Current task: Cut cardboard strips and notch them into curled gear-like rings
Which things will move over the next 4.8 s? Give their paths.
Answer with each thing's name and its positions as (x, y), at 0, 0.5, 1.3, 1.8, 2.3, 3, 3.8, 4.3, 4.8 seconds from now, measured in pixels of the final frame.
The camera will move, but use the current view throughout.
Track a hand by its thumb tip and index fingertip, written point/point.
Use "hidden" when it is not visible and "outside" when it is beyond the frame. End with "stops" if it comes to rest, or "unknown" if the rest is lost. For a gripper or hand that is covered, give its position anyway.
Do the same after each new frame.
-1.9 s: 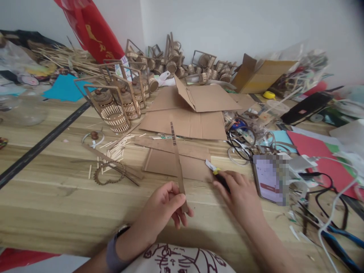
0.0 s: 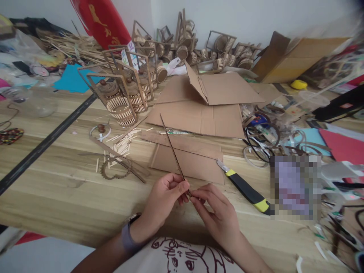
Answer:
narrow printed cardboard strip: (175, 156) (175, 152) (179, 155) (178, 153) (181, 149) (184, 151) (206, 149) (201, 148) (191, 159)
left hand: (192, 181)/(186, 187) (193, 182)/(186, 186) (193, 183)/(187, 188) (192, 185)/(187, 189) (191, 188)/(188, 192) (190, 188)/(189, 190) (188, 194)/(194, 197) (184, 189)/(186, 199) (189, 194)/(190, 206)
right hand: (194, 197)/(189, 196) (196, 197)/(189, 196) (194, 196)/(192, 203) (193, 196)/(191, 202) (192, 196)/(192, 203) (194, 195)/(191, 205) (195, 193)/(195, 201) (195, 194)/(190, 191) (199, 194)/(196, 195)

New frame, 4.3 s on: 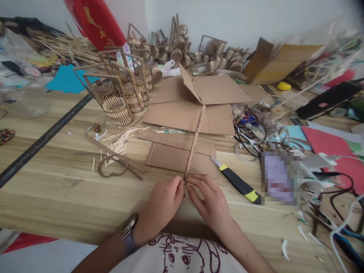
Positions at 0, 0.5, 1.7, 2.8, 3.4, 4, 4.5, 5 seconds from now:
narrow printed cardboard strip: (195, 144) (186, 154) (192, 156) (191, 158) (197, 156) (193, 159) (189, 161) (189, 163)
left hand: (179, 183)/(182, 192) (184, 187)/(185, 198) (180, 188)/(184, 197) (180, 187)/(187, 194) (181, 186)/(186, 196) (183, 187)/(190, 192) (180, 188)/(186, 193) (181, 188)/(187, 194)
right hand: (190, 186)/(185, 184) (193, 186)/(190, 187) (193, 190)/(186, 191) (196, 189)/(190, 192) (191, 190)/(186, 190) (193, 191)/(188, 191) (190, 191)/(183, 191) (193, 190)/(187, 189)

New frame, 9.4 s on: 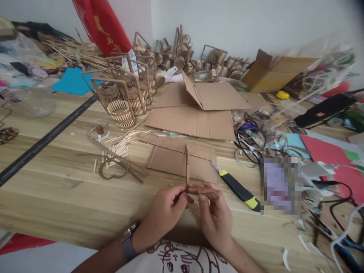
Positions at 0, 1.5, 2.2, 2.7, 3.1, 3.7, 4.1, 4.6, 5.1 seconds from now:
left hand: (186, 195)/(191, 201) (182, 193)/(189, 199) (184, 189)/(188, 199) (185, 191)/(190, 197) (186, 192)/(190, 200) (185, 190)/(189, 195) (182, 192)/(188, 195) (184, 189)/(189, 195) (180, 191)/(185, 196)
right hand: (200, 194)/(194, 195) (193, 196)/(188, 197) (193, 195)/(188, 193) (194, 195)/(190, 194) (196, 196)/(190, 194) (190, 195)/(188, 194) stops

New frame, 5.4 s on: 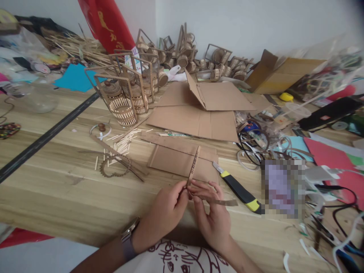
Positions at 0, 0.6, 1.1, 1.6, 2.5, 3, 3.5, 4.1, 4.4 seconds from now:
left hand: (185, 190)/(191, 193) (182, 190)/(188, 195) (184, 190)/(191, 193) (186, 191)/(191, 196) (185, 193)/(189, 200) (186, 190)/(189, 199) (188, 191)/(190, 197) (185, 191)/(187, 201) (188, 191)/(189, 197)

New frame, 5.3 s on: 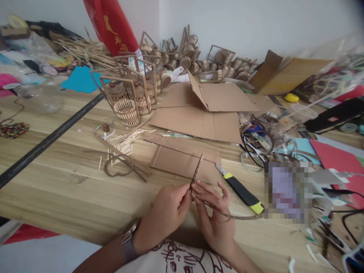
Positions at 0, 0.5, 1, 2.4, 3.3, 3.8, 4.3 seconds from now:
left hand: (188, 192)/(189, 201) (187, 192)/(194, 188) (187, 192)/(192, 194) (186, 192)/(190, 195) (185, 193)/(191, 193) (187, 193)/(191, 199) (186, 192)/(190, 201)

